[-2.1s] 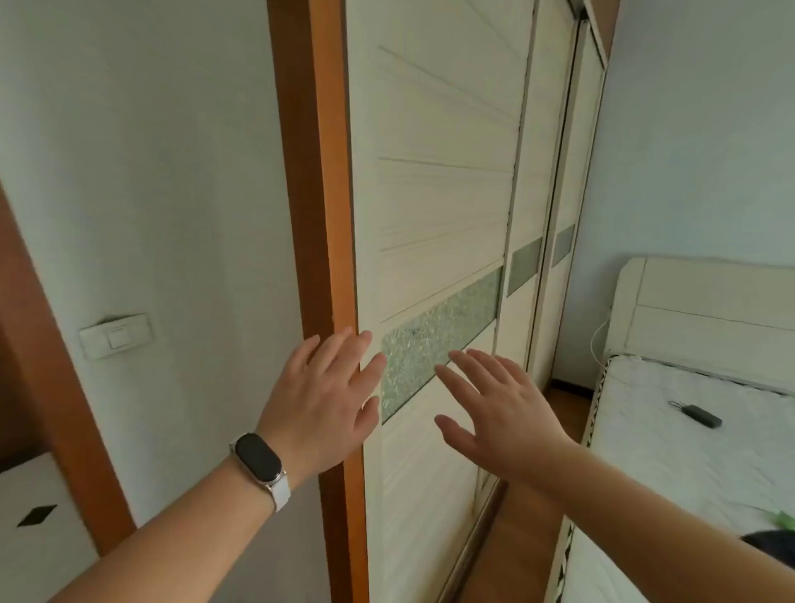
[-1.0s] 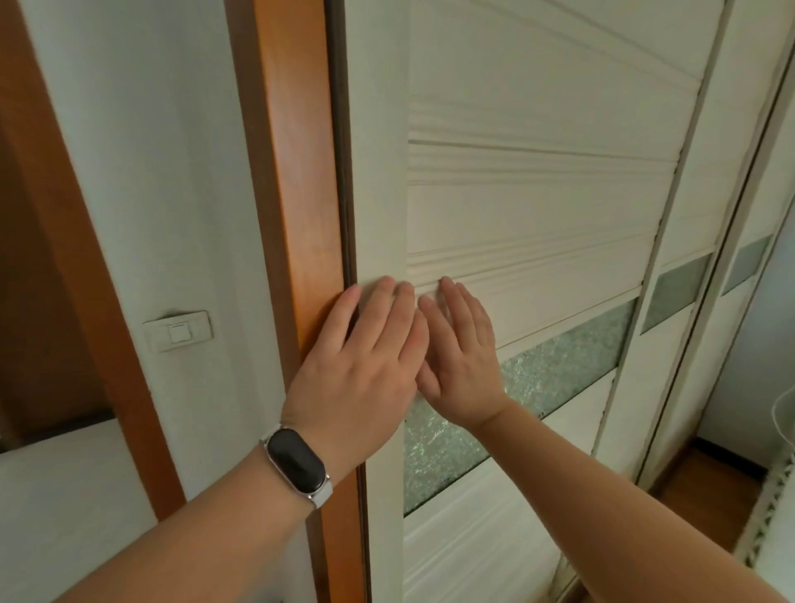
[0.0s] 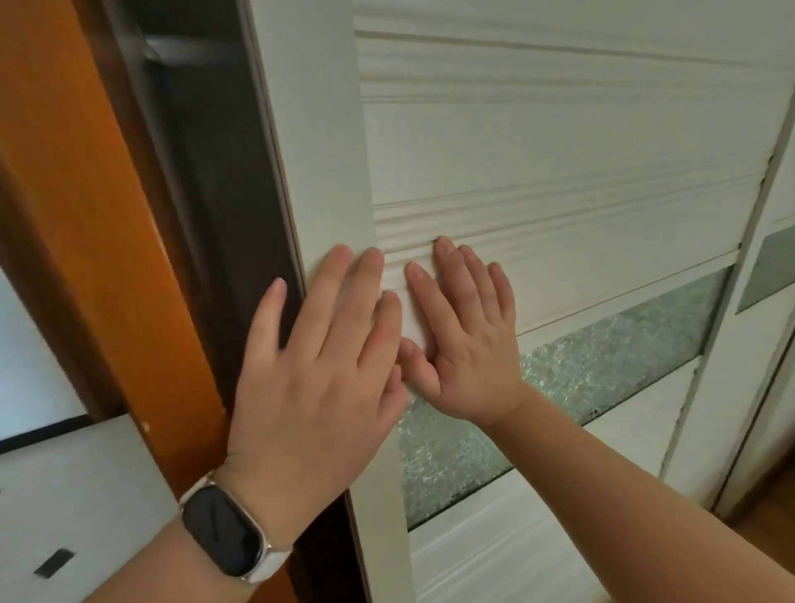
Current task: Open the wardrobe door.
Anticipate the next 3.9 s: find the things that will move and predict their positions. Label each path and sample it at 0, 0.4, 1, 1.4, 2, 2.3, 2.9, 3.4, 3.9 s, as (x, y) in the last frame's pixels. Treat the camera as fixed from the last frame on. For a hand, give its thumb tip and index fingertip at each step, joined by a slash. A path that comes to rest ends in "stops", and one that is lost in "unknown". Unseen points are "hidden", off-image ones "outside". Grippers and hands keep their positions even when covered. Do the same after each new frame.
cream sliding wardrobe door: (540, 292) (596, 272) (662, 258) (687, 237) (733, 223) (746, 221) (769, 217) (783, 220) (783, 220)
left hand: (395, 350)/(375, 290) (471, 312)/(465, 270) (593, 276)/(591, 236) (634, 262)/(637, 221) (695, 242)/(695, 208) (712, 236)/(710, 211) (739, 235)/(739, 209) (733, 259)/(747, 233) (590, 330)/(586, 305)
right hand: (404, 327)/(418, 254) (489, 299)/(505, 234) (596, 265)/(606, 214) (640, 251)/(649, 206) (694, 234)/(699, 195) (708, 228)/(715, 193) (737, 226)/(749, 192) (749, 237)/(754, 208) (633, 325)/(629, 302)

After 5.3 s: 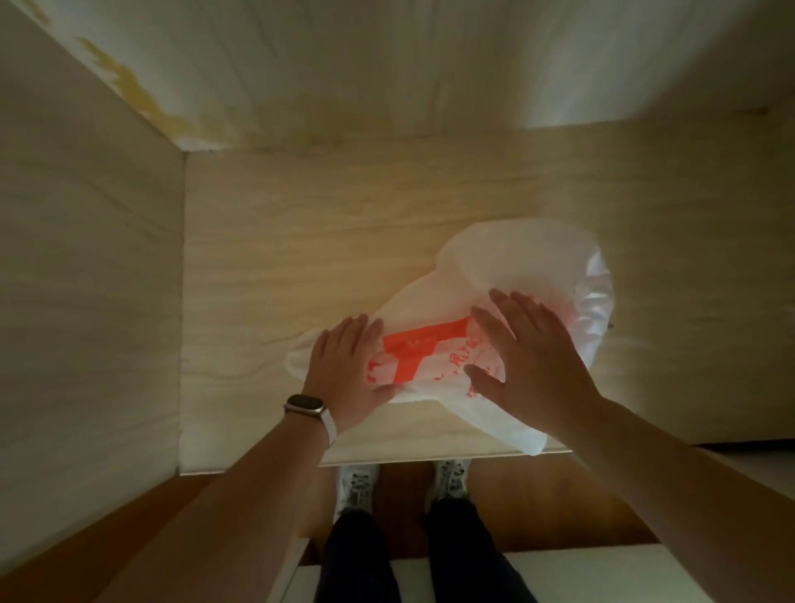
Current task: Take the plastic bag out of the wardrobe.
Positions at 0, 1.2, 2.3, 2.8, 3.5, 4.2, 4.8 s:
white plastic bag with red print: (466, 336) (479, 438) hidden hidden hidden hidden hidden
left hand: (398, 389)/(378, 326) outside/(436, 543) unknown
right hand: (468, 367)/(478, 311) (544, 514)/(540, 339) unknown

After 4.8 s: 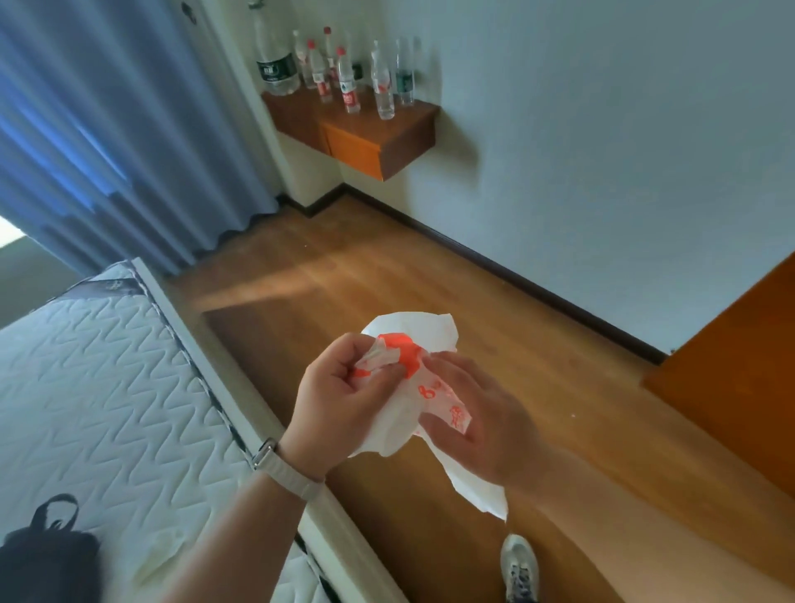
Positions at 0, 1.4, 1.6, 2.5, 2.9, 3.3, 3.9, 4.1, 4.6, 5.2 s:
white plastic bag with red print: (412, 385) (295, 147) (280, 137) (257, 79) (211, 81) (154, 81) (119, 80) (109, 72) (77, 76) outside
left hand: (401, 366)/(393, 361) (287, 131)/(281, 128) (271, 123)/(266, 123) (247, 69)/(243, 66) (199, 71)/(195, 68) (142, 71)/(138, 67) (108, 68)/(107, 68) (101, 62)/(98, 60) (66, 61)/(65, 64) outside
right hand: (421, 413)/(422, 355) (306, 156)/(307, 138) (291, 144)/(290, 129) (263, 83)/(255, 69) (216, 83)/(209, 77) (163, 84)/(157, 79) (127, 86)/(119, 82) (119, 78)/(108, 73) (84, 82)/(76, 82) outside

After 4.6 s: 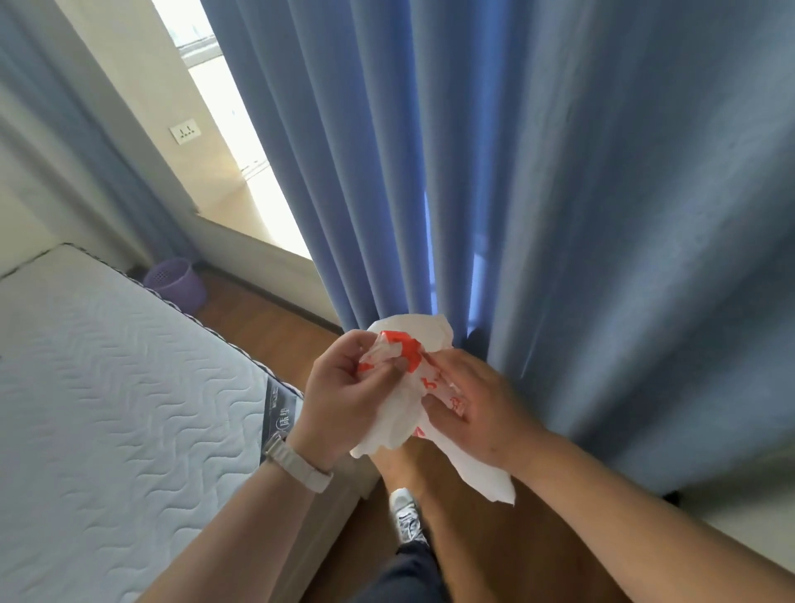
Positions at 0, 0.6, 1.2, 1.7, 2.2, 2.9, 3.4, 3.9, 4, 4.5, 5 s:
white plastic bag with red print: (407, 385) (284, 250) (233, 195) (202, 180) (154, 178) (107, 160) (108, 138) (93, 143) (88, 147) (67, 172) (111, 223)
left hand: (412, 360)/(405, 357) (275, 227)/(270, 228) (227, 175)/(220, 176) (193, 161)/(186, 163) (140, 159)/(135, 163) (94, 145)/(92, 149) (101, 126)/(97, 126) (84, 132)/(81, 135) (80, 138)/(76, 141) (59, 164)/(60, 168) (100, 213)/(99, 215)
right hand: (419, 394)/(418, 361) (295, 258)/(293, 244) (246, 204)/(240, 194) (217, 185)/(209, 181) (169, 183)/(164, 178) (123, 163)/(118, 162) (120, 142)/(116, 144) (106, 145)/(103, 147) (99, 148)/(98, 149) (79, 173)/(77, 171) (122, 226)/(121, 226)

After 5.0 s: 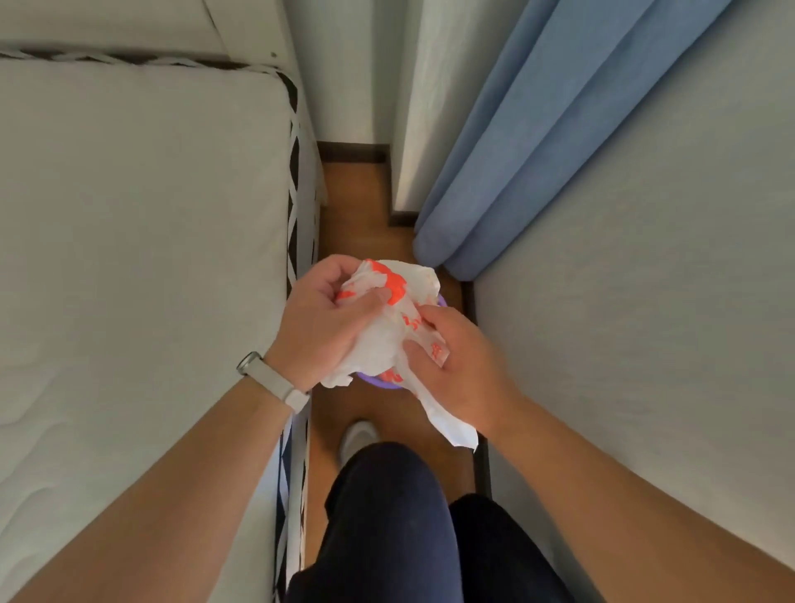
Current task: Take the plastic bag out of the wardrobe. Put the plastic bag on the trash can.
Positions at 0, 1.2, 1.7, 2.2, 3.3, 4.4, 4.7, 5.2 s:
white plastic bag with red print: (391, 323) (402, 333) (396, 347) (389, 365) (419, 341) (423, 347) (417, 356) (409, 353)
left hand: (392, 286)/(382, 275) (400, 325)/(397, 326) (403, 339)/(405, 337) (410, 351)/(415, 354) (398, 305)/(399, 314) (405, 321)/(405, 304) (407, 320)/(407, 320) (413, 315)/(416, 325)
right hand: (408, 344)/(412, 312) (404, 351)/(405, 340) (400, 353)/(402, 334) (414, 352)/(412, 349) (476, 330)/(476, 330) (478, 337)/(478, 332) (472, 339)/(482, 317) (445, 343)/(450, 335)

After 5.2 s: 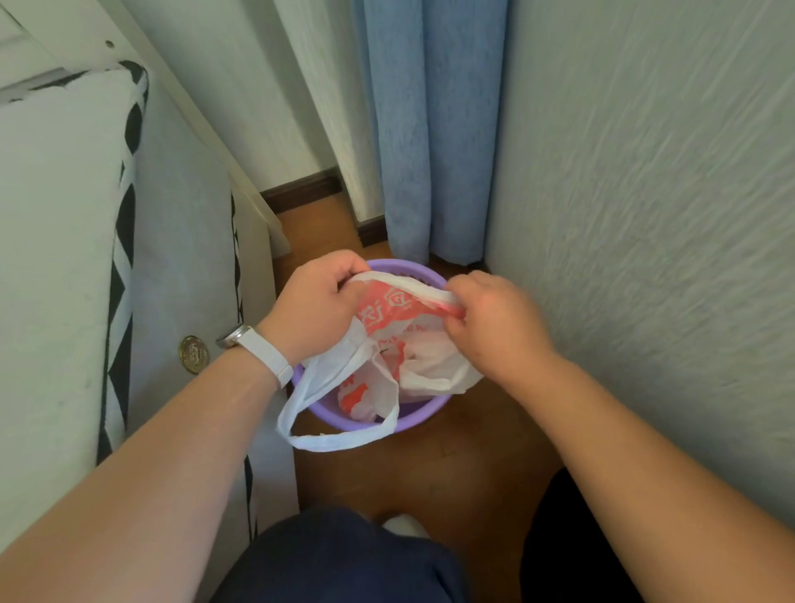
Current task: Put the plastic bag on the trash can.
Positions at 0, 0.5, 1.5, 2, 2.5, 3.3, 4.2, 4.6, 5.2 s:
white plastic bag with red print: (388, 348) (388, 341) (377, 347) (383, 324) (370, 338) (398, 327) (384, 353) (386, 345) (392, 303)
purple mesh trash can: (378, 348) (378, 348) (378, 348) (378, 348) (378, 348) (378, 348) (378, 348) (390, 380) (406, 382)
left hand: (366, 275)/(375, 287) (324, 274)/(330, 272) (328, 379)/(329, 370) (338, 345)/(351, 354) (292, 402)/(289, 404) (363, 417)/(373, 356) (351, 407)/(326, 431) (360, 430)/(349, 406) (357, 375)/(349, 369)
right hand: (447, 313)/(450, 299) (481, 307)/(487, 304) (491, 332)/(493, 312) (430, 339)/(422, 309) (411, 358)/(402, 319) (450, 367)/(463, 363) (441, 405)/(455, 414) (424, 412)/(424, 379) (452, 360)/(450, 345)

